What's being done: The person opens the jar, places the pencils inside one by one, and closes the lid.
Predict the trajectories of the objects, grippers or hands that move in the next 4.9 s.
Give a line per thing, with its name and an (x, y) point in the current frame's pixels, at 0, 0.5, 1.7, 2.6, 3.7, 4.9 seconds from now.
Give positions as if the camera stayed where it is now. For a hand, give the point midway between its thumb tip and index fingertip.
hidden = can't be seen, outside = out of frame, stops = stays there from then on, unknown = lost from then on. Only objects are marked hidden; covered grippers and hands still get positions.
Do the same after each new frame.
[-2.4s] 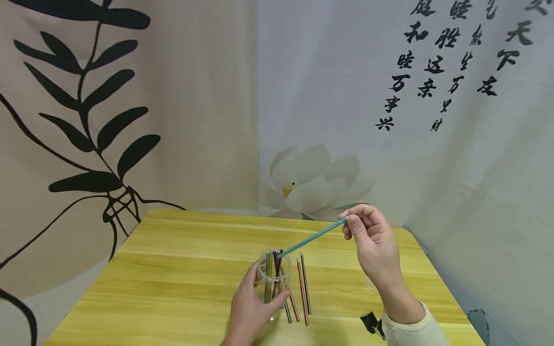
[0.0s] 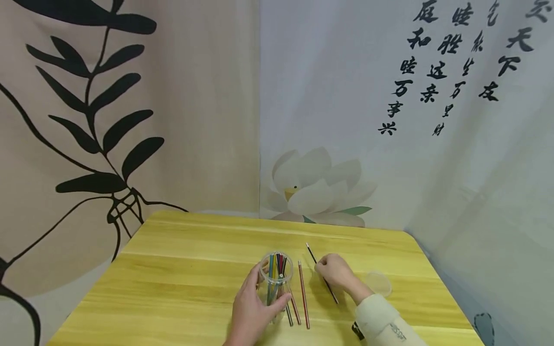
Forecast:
black striped pencil with eraser: (322, 273) (320, 236) (284, 274) hidden hidden hidden
right hand: (314, 269) (312, 230) (272, 256) (287, 245) (281, 256) (281, 271)

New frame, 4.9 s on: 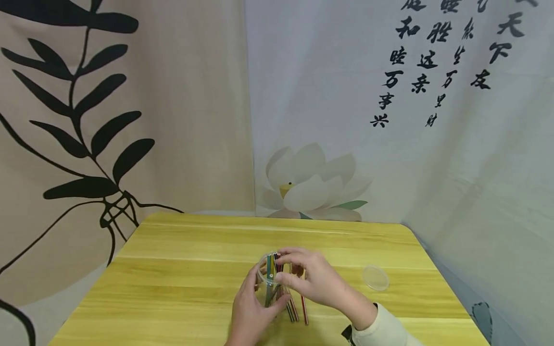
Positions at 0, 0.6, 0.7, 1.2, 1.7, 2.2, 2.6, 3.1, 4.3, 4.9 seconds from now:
red striped pencil with eraser: (304, 303) (304, 303) (304, 303) (304, 303) (304, 303) (304, 303) (304, 303) hidden (272, 274) hidden
right hand: (271, 270) (274, 277) (273, 277) (276, 255) (273, 258) (280, 238) (284, 251) unknown

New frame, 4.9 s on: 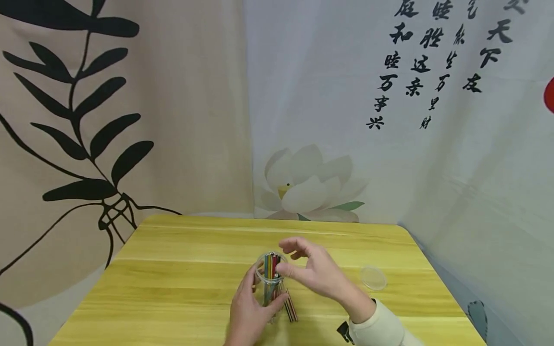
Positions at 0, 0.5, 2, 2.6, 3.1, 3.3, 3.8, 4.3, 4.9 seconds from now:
right hand: (273, 253) (260, 275) (266, 280) (267, 274) (266, 266) (263, 265) (263, 267) (278, 259) (289, 276)

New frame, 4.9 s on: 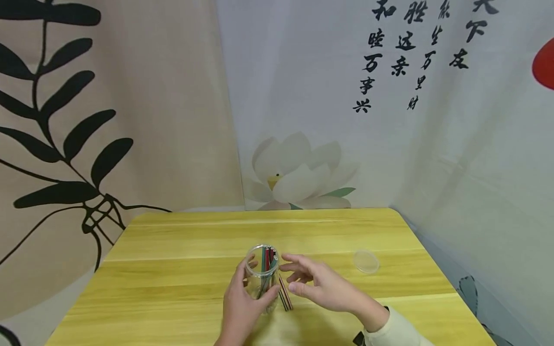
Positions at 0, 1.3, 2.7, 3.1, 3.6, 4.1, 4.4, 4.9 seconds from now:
clear plastic jar: (263, 276) (257, 274) (245, 268) stops
red striped pencil with eraser: (287, 292) (287, 292) (277, 209) (247, 261) hidden hidden hidden hidden
black striped pencil with eraser: (282, 295) (282, 295) (282, 295) (282, 295) (282, 295) (269, 258) (258, 225) (229, 236)
left hand: (261, 268) (255, 267) (242, 264) stops
right hand: (278, 269) (342, 261) (260, 218) (242, 241) (265, 248) unknown

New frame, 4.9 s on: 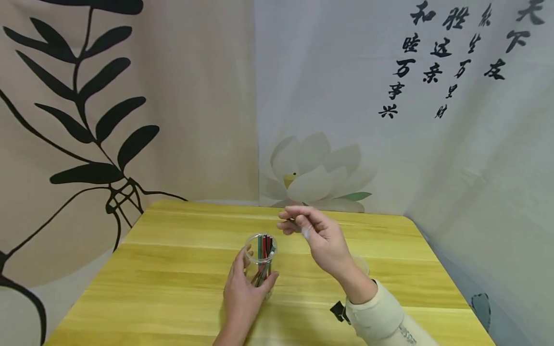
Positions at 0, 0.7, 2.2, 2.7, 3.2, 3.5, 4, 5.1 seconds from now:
teal pencil: hidden hidden hidden (274, 241) (262, 266) hidden hidden hidden
black striped pencil with eraser: (297, 225) (273, 208) hidden hidden hidden hidden hidden hidden
right hand: (284, 215) (273, 196) (263, 261) (277, 222) (261, 252) (256, 260) (259, 265) (279, 224)

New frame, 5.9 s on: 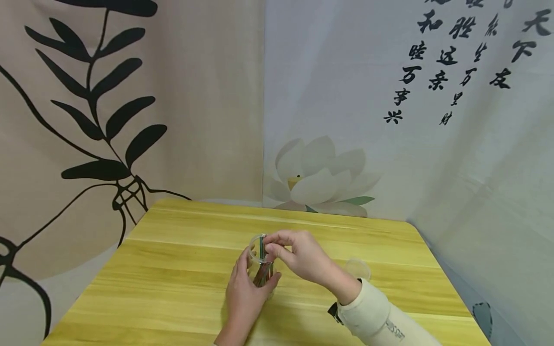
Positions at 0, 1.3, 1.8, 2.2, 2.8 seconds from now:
right hand: (259, 246) (265, 260) (299, 269) (329, 276) (372, 273)

